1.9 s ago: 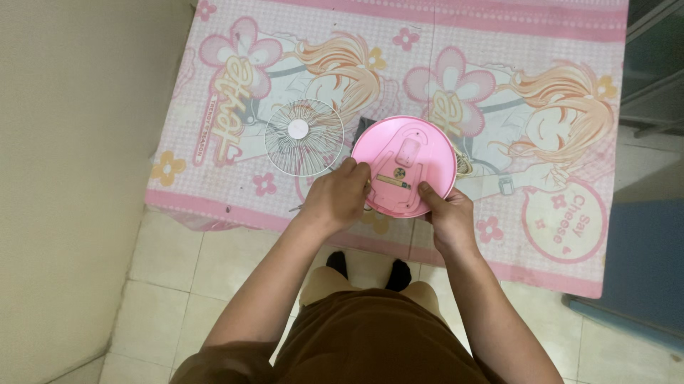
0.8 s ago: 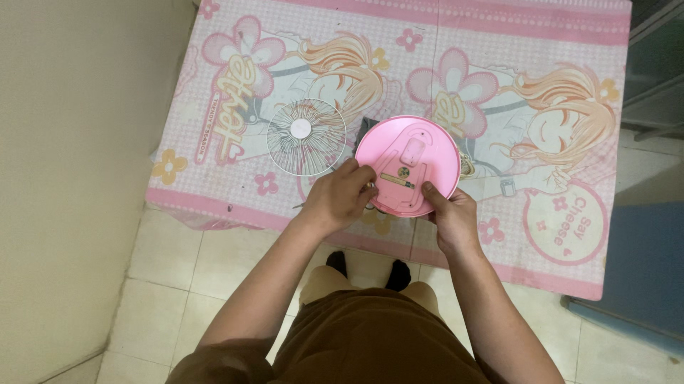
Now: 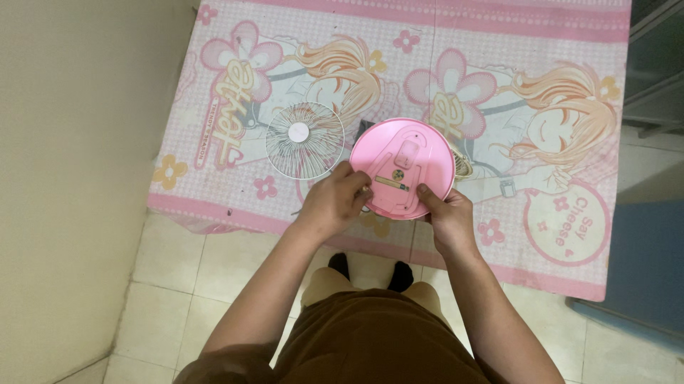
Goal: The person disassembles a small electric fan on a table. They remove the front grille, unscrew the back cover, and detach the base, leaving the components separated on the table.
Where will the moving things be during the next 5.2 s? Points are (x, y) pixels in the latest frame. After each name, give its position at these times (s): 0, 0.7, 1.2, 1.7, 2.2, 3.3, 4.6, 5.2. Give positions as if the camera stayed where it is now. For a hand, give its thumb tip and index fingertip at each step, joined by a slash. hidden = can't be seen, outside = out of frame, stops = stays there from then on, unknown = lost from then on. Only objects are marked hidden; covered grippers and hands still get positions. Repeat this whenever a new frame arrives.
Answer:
left hand: (368, 194)/(365, 186) (365, 193)/(362, 186) (362, 187)/(363, 181) (363, 184)/(353, 179) (362, 192)/(356, 188) (364, 187)/(354, 184) (334, 192)/(337, 184) (362, 169)/(360, 160)
right hand: (422, 186)/(416, 187) (419, 186)/(413, 187) (417, 186)/(413, 187) (415, 186)/(411, 189) (417, 187)/(412, 189) (416, 187)/(412, 190) (435, 198)/(432, 196) (434, 193)/(428, 193)

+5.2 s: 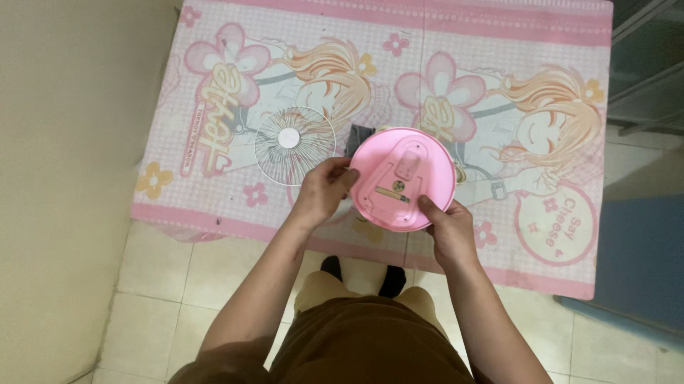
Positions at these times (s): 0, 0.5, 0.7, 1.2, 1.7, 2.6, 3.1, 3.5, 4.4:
pink round base cover: (402, 179) (399, 177) (396, 170) (384, 166) (296, 141) (352, 111) stops
cream fan body with pink blades: (458, 174) (457, 172) (457, 173) (445, 181) (415, 176) stops
small blue screwdriver: hidden (307, 218) (307, 218) (307, 218) (307, 218) (316, 197) (320, 187) (312, 179) (438, 180)
small brown circuit board: hidden hidden hidden hidden (430, 174) (428, 187) (422, 182) (422, 176) (410, 186)
left hand: (353, 176)/(350, 166) (351, 161)/(352, 165) (345, 159)/(349, 166) (332, 164)/(341, 169) (272, 160)/(270, 161) (343, 130)/(344, 131) (320, 199)/(315, 191) (319, 185)/(309, 180) (398, 181)/(407, 161)
right hand: (425, 198)/(419, 198) (481, 187)/(423, 179) (481, 192)/(428, 178) (417, 198)/(419, 184) (422, 197)/(426, 188) (421, 210)/(419, 203) (414, 206)/(414, 194) (413, 200)/(414, 192) (417, 181)/(408, 188)

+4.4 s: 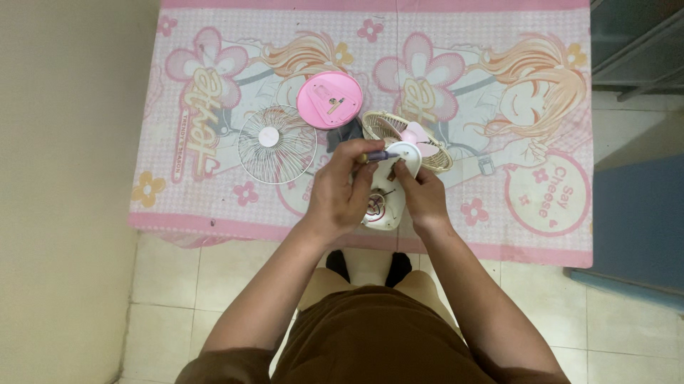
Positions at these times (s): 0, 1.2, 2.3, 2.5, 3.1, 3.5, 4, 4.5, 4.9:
small blue screwdriver: (377, 156) (378, 173) (375, 181) hidden hidden hidden hidden hidden hidden
left hand: (369, 166)/(375, 144) (362, 183)/(376, 164) (383, 186)/(372, 184) (369, 203)/(379, 186) (379, 188)/(378, 180) (383, 180)/(372, 180) (381, 192)/(377, 176) (371, 198)/(379, 186) (371, 195)/(380, 174)
right hand: (399, 166)/(392, 174) (386, 174)/(386, 168) (383, 176)/(383, 171) (382, 179)/(384, 177) stops

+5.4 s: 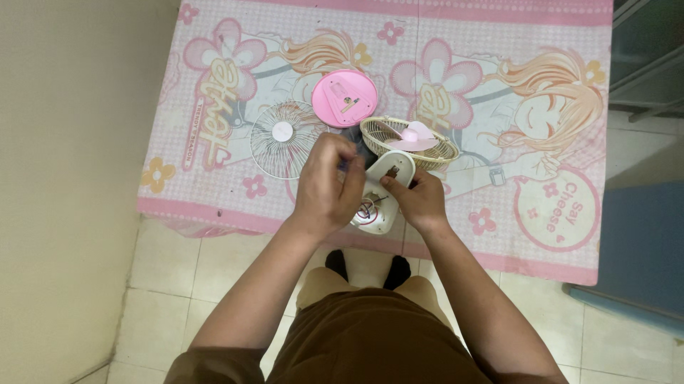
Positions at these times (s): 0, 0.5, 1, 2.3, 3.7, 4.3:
small blue screwdriver: (344, 164) hidden hidden hidden (308, 203) (320, 197)
left hand: (358, 159)/(351, 153) (394, 175)/(394, 170) (394, 175)/(389, 171) (377, 181)/(369, 177) (382, 193)/(384, 177) (392, 190)/(391, 181)

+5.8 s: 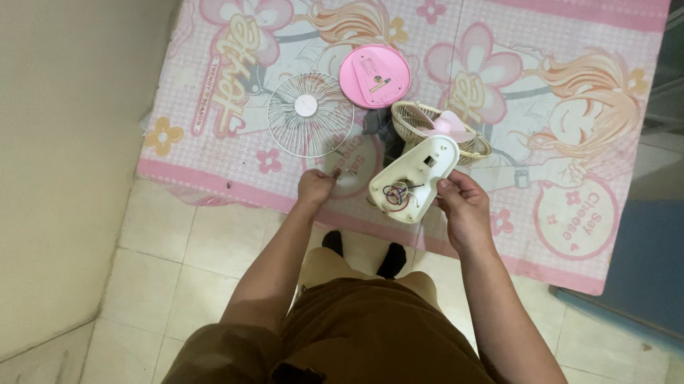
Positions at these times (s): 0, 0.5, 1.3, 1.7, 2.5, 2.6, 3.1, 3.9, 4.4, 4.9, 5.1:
cream fan body with pink blades: (425, 158) (428, 160) (428, 158) (423, 160) (420, 161) (419, 162) (433, 169) (420, 163) (420, 168) stops
small blue screwdriver: hidden (329, 216) (377, 235) (374, 235) hidden hidden hidden (355, 234) (343, 226) (372, 169) (376, 168)
left hand: (332, 181)/(328, 184) (359, 165)/(354, 162) (395, 177)/(398, 174) (382, 189)/(387, 184) (361, 214)/(367, 205) (358, 217)/(366, 208) (396, 241)/(406, 224) (366, 208)/(369, 204) (353, 199)/(359, 195) (365, 180)/(370, 166) (374, 175)/(373, 165)
right hand: (442, 181)/(437, 171) (443, 181)/(438, 172) (429, 162)/(410, 155) (416, 170)/(400, 167) (411, 179)/(401, 180) (408, 182)/(399, 185) (429, 186)/(411, 195) (422, 209)/(423, 199) (412, 207)/(405, 202) stops

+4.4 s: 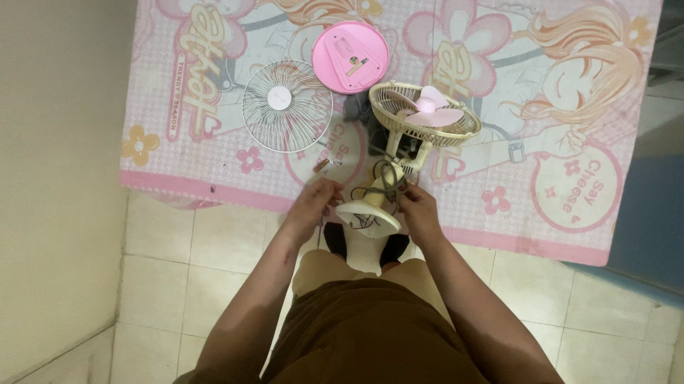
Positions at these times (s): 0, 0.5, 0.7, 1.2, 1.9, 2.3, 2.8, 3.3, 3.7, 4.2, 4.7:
cream fan body with pink blades: (404, 154) (405, 158) (405, 158) (406, 159) (394, 160) (405, 158) (402, 157) (409, 155) (424, 156) (425, 151) (427, 148)
small blue screwdriver: (320, 233) (348, 166) (350, 167) (345, 173) stops
left hand: (334, 195)/(340, 191) (347, 172)/(351, 157) (355, 167)/(353, 157) (382, 188)/(383, 181) (376, 189)/(377, 183) (387, 197)/(383, 179) (387, 197)/(384, 182) (397, 193)/(385, 177) (405, 197)/(402, 187) (401, 189)/(407, 176) (412, 179)/(407, 181)
right hand: (399, 196)/(392, 191) (397, 198)/(391, 188) (397, 198)/(392, 190) (402, 195)/(395, 193) (398, 194)/(393, 192) (402, 193)/(394, 192) (401, 194)/(396, 196) (426, 196)/(421, 192) (417, 189)/(428, 172) (416, 178)/(434, 158) (427, 176)/(429, 164)

